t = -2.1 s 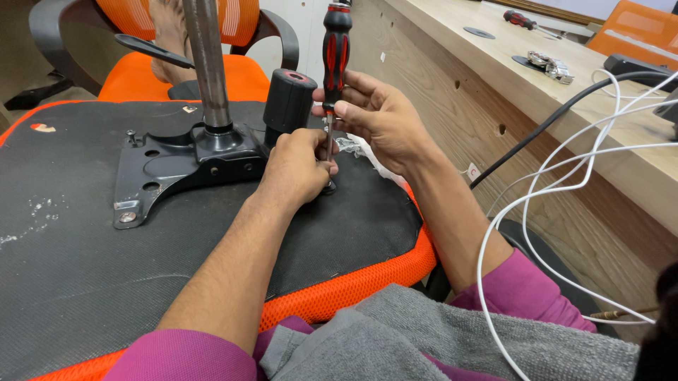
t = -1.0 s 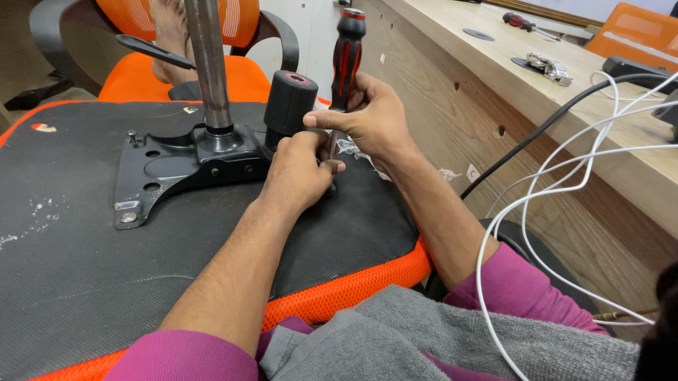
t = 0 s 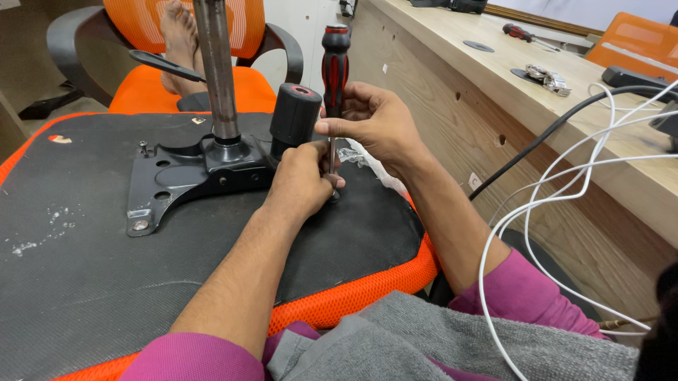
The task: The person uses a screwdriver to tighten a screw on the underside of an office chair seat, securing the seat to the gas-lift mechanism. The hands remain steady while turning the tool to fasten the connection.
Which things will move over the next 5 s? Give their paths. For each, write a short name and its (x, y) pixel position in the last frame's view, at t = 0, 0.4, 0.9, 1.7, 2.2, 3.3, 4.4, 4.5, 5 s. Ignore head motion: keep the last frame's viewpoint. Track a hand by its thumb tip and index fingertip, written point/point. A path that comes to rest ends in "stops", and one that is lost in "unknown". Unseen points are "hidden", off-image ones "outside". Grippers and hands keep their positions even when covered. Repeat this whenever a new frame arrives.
red and black screwdriver: (334, 97) (339, 97) (348, 98) (343, 98) (345, 97) (342, 98) stops
right hand: (322, 129)/(325, 101) (324, 126)/(326, 100) (347, 118)/(335, 80) (328, 125)/(333, 99) (338, 117)/(333, 89) (343, 114)/(334, 88) (332, 119)/(333, 93) (326, 116)/(326, 94) (306, 80)/(315, 99)

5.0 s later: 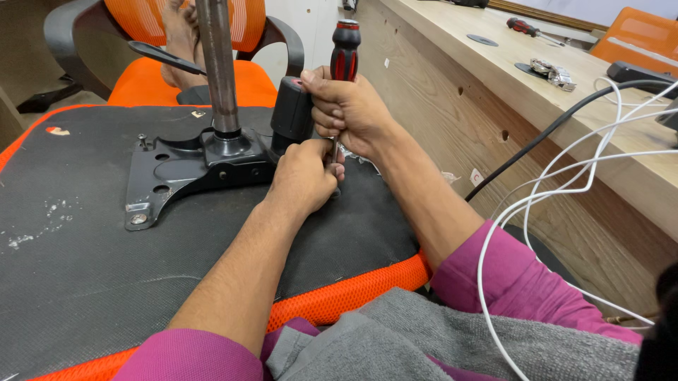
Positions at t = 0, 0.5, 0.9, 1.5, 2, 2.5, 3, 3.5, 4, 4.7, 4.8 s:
left hand: (339, 168)/(335, 169) (326, 171)/(336, 166) (340, 173)/(333, 166) (330, 177)/(338, 171) (340, 172)/(336, 167) (340, 177)/(337, 167) (341, 183)/(334, 175) (334, 175)/(336, 168) (337, 183)/(336, 179) (335, 177)/(336, 170) (335, 177)/(337, 170)
right hand: (306, 73)/(316, 92) (310, 75)/(293, 82) (305, 75)/(312, 85) (307, 76)/(301, 85) (315, 66)/(325, 83) (322, 58)/(315, 77) (315, 73)/(324, 93) (314, 68)/(306, 85) (309, 82)/(321, 96) (316, 69)/(305, 90) (316, 66)/(300, 80)

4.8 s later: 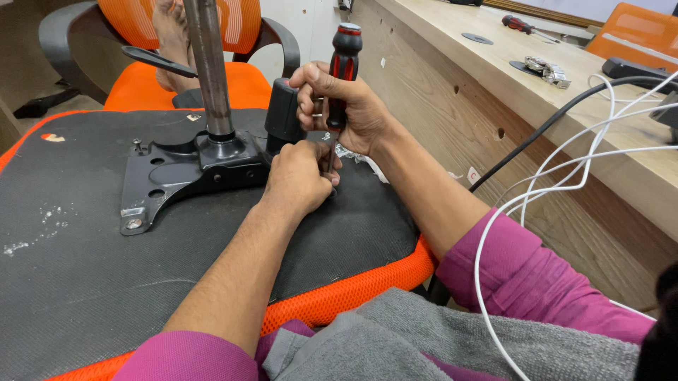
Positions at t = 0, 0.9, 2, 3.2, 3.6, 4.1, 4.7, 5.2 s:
left hand: (332, 178)/(333, 171) (333, 183)/(330, 177) (333, 188)/(324, 173) (336, 188)/(326, 177) (341, 187)/(328, 179) (338, 192)/(327, 182) (336, 190)/(327, 179) (331, 194)/(329, 185)
right hand: (309, 68)/(294, 82) (312, 79)/(320, 101) (303, 82)/(314, 90) (313, 61)/(329, 95) (306, 66)/(332, 91) (319, 60)/(331, 89) (299, 66)/(316, 82) (307, 60)/(323, 75)

